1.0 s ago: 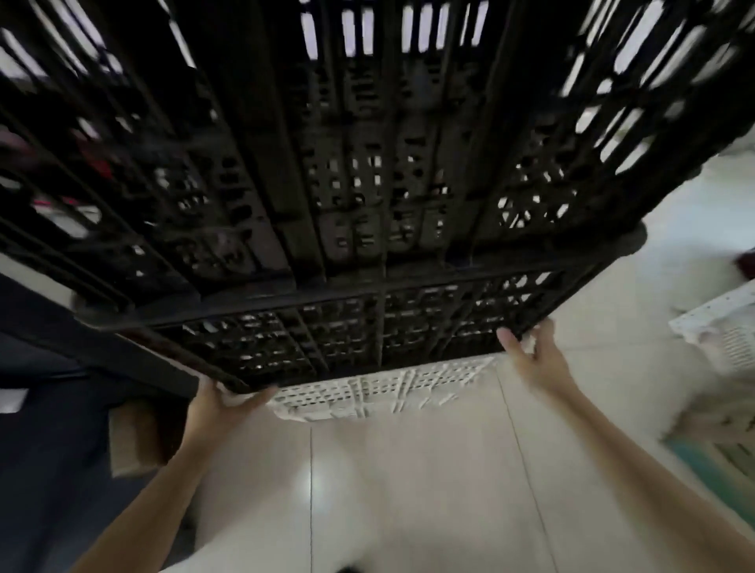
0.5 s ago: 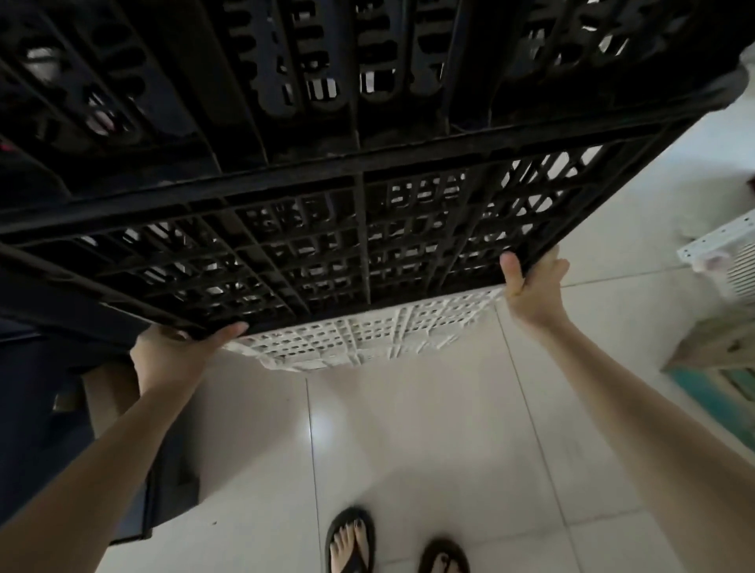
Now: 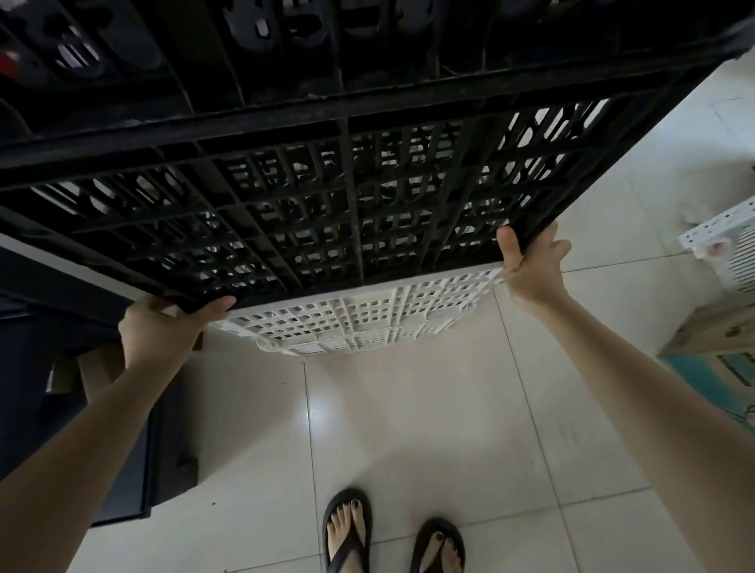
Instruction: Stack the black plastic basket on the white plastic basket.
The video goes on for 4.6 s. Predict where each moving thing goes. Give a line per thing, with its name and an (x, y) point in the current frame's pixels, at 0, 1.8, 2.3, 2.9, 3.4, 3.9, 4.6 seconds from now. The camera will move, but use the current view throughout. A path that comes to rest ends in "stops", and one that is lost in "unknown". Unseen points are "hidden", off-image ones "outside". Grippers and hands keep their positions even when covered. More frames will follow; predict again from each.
black plastic basket with tall slots: (342, 41) (342, 41) (342, 41) outside outside outside outside
black plastic lattice basket: (348, 201) (337, 227) (337, 227) (346, 240) (348, 231) (337, 173) (339, 171)
white plastic basket: (363, 310) hidden (394, 292) (358, 301) (358, 285) (342, 233) (345, 237)
white plastic basket: (366, 339) (366, 339) (365, 338) (357, 331) (331, 250) (283, 105) (291, 168)

